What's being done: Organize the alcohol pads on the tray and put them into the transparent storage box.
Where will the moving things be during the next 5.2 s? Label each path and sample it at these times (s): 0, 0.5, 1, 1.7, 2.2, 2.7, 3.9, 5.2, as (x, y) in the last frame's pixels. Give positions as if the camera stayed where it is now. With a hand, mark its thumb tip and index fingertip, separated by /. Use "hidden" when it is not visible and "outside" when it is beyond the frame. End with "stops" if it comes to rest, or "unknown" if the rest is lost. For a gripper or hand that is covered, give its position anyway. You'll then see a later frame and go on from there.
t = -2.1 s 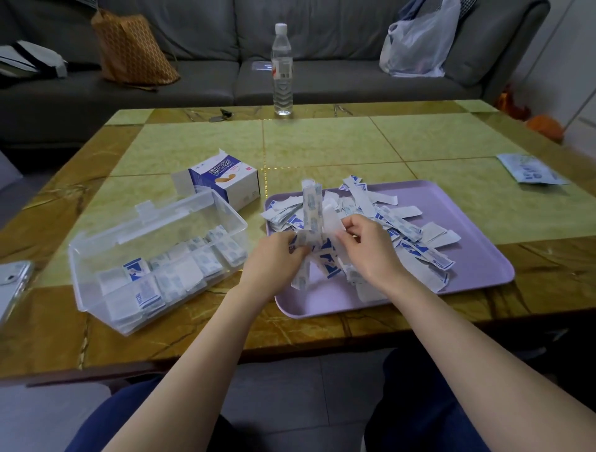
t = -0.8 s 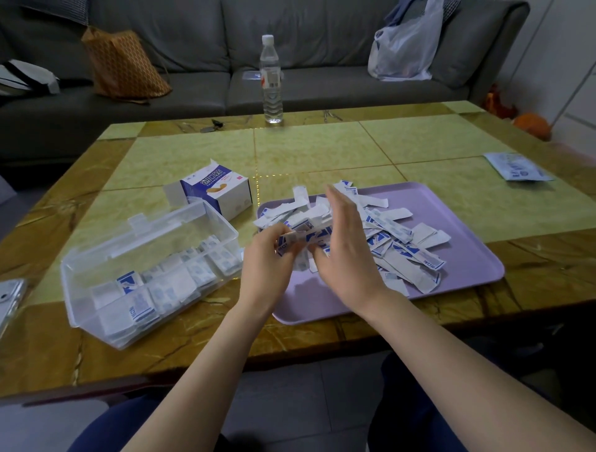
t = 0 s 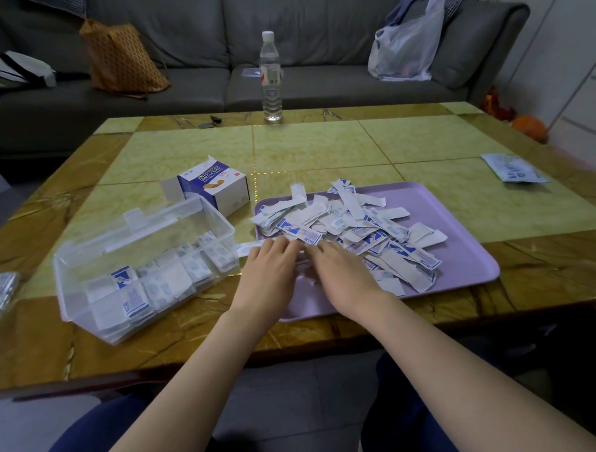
stack of white wrapped pads: (303, 256) (297, 253) (296, 267) (293, 269) (292, 259) (270, 272) (139, 260) (154, 278)
left hand: (289, 276)/(299, 252) (286, 249)/(289, 247) (283, 273)/(285, 259) (281, 276)/(278, 267) (273, 264)/(278, 261) (244, 263)/(258, 263) (56, 289)/(64, 267) (70, 272)/(84, 250)
right hand: (313, 259)/(305, 245) (317, 250)/(302, 230) (309, 275)/(292, 253) (311, 270)/(290, 255) (301, 259)/(292, 256) (284, 277)/(277, 276) (154, 258)/(162, 263) (149, 224)/(152, 219)

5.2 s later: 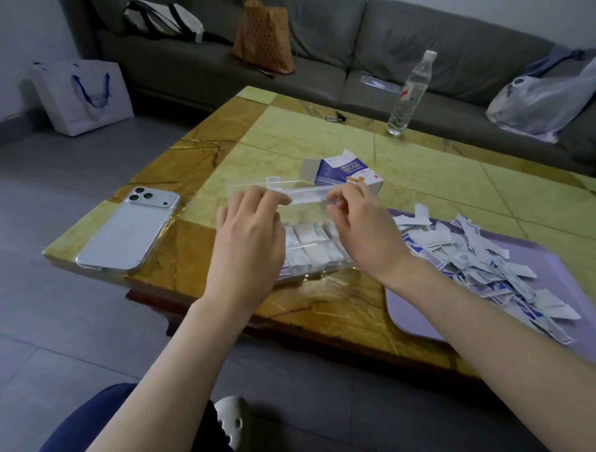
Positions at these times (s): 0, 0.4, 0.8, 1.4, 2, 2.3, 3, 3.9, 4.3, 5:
stack of blue-and-white wrapped pads: hidden hidden hidden (438, 280) (433, 282) (431, 280) (428, 277) (448, 266) (435, 284) (428, 282)
left hand: (271, 216)/(283, 201) (389, 276)/(396, 269) (411, 277)/(409, 245) (418, 273)/(416, 254) (421, 288)/(410, 260) (421, 284)/(408, 264) (425, 245)/(415, 269) (433, 272)/(440, 258) (427, 278)/(423, 268) (414, 278)/(415, 269)
right hand: (331, 198)/(328, 194) (431, 266)/(434, 249) (438, 286)/(453, 258) (449, 287)/(447, 255) (440, 291)/(443, 254) (438, 289)/(438, 266) (443, 280)/(433, 276) (454, 276)/(450, 256) (441, 293)/(438, 268) (442, 301)/(430, 258)

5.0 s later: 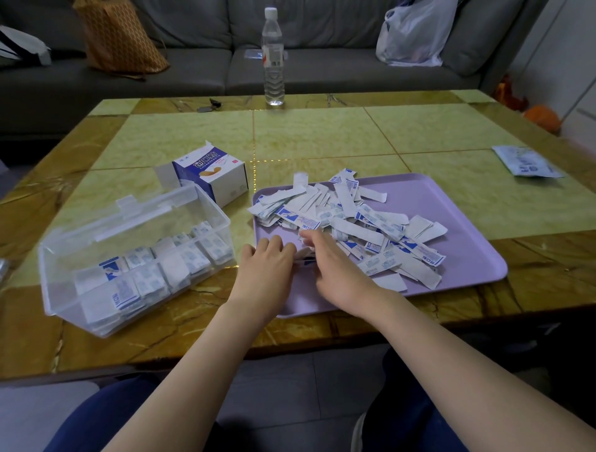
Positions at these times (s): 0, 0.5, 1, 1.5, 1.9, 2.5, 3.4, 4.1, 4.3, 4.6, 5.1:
stack of blue-and-white wrapped pads: (304, 254) (301, 253) (300, 254) (297, 253) (294, 258) (295, 260) (276, 243) (216, 243) (178, 253) (101, 244) (169, 235)
left hand: (288, 256)/(290, 246) (285, 258)/(293, 250) (276, 272)/(291, 252) (279, 249)/(280, 247) (283, 258)/(276, 254) (268, 267)/(272, 253) (247, 240)/(264, 235) (175, 231)/(196, 224) (145, 241)/(172, 228) (63, 234)/(66, 205) (43, 272)/(44, 245)
right hand: (321, 268)/(299, 230) (311, 264)/(296, 227) (314, 271)/(293, 230) (319, 253)/(299, 243) (311, 257)/(292, 250) (307, 255)/(294, 251) (294, 245)/(287, 230) (231, 250)/(228, 235) (174, 249)/(177, 241) (112, 233)/(118, 240) (176, 233)/(191, 234)

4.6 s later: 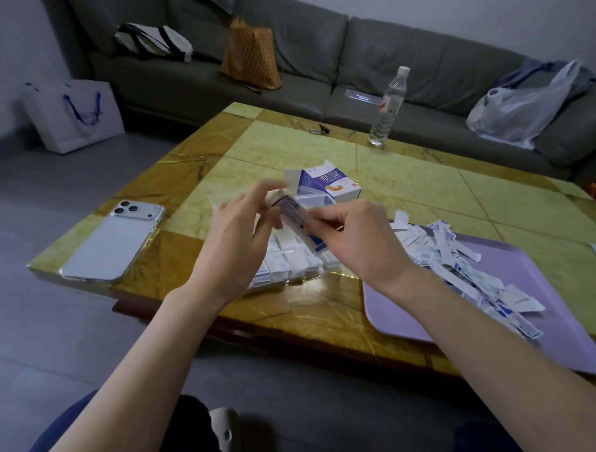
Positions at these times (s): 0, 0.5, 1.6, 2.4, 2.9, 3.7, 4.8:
stack of blue-and-white wrapped pads: (302, 222) (298, 229) (289, 245) stops
left hand: (277, 206)/(291, 186) (230, 228)/(227, 208) (230, 235)/(229, 211) (230, 234)/(231, 212) (231, 235)/(232, 212) (344, 266)/(357, 256) (404, 283)/(397, 274)
right hand: (304, 215)/(299, 222) (304, 230)/(311, 234) (295, 242)/(299, 244) (294, 248)/(296, 240) (289, 243)/(293, 235) (397, 247)/(393, 236) (447, 269)/(446, 268)

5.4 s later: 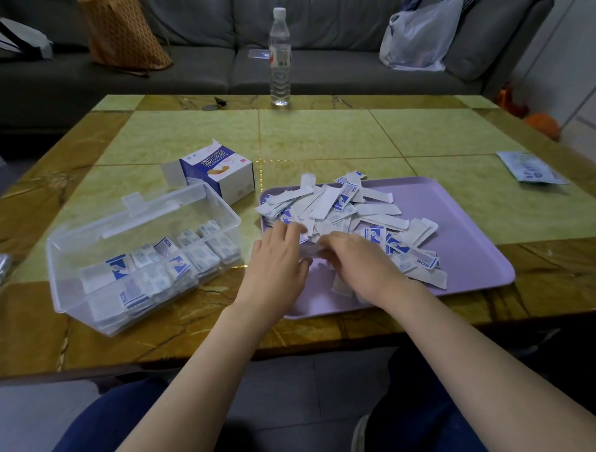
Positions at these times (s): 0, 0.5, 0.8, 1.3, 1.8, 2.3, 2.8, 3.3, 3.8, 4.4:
stack of white wrapped pads: (311, 249) (310, 250) (309, 259) (307, 258) (304, 251) (290, 252) (245, 250) (166, 242) (190, 222) (202, 241)
left hand: (306, 251)/(304, 225) (298, 249)/(294, 247) (300, 258)/(293, 242) (286, 267)/(288, 251) (284, 261)/(294, 250) (268, 247)/(282, 248) (219, 246)/(225, 246) (127, 231)/(122, 224) (140, 256)/(140, 262) (140, 253)/(139, 259)
right hand: (323, 247)/(313, 245) (322, 249)/(311, 241) (321, 256)/(308, 239) (324, 254)/(306, 244) (311, 252)/(304, 252) (304, 256)/(298, 248) (256, 258)/(252, 263) (155, 241)/(144, 230) (197, 215)/(198, 222) (200, 241)/(203, 244)

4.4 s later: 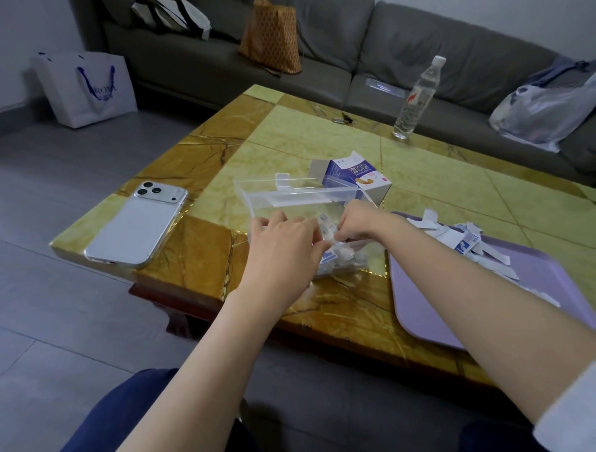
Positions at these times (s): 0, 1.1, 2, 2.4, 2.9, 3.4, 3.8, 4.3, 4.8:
bunch of blue-and-white wrapped pads: hidden hidden (483, 326) (483, 310) (485, 310) (484, 315) (483, 310) (487, 304) (492, 279)
left hand: (331, 231)/(320, 235) (330, 230)/(318, 239) (429, 294)/(436, 278) (457, 291)/(453, 267) (477, 302)/(470, 289) (472, 303)/(470, 289) (464, 301)/(467, 290) (467, 301)/(468, 288) (483, 284)/(473, 241)
right hand: (339, 236)/(345, 240) (321, 219)/(331, 237) (445, 284)/(463, 273) (480, 308)/(518, 290) (482, 318)/(497, 308) (482, 337)/(498, 309) (490, 327)/(501, 310) (502, 310)/(502, 308) (507, 279)/(509, 279)

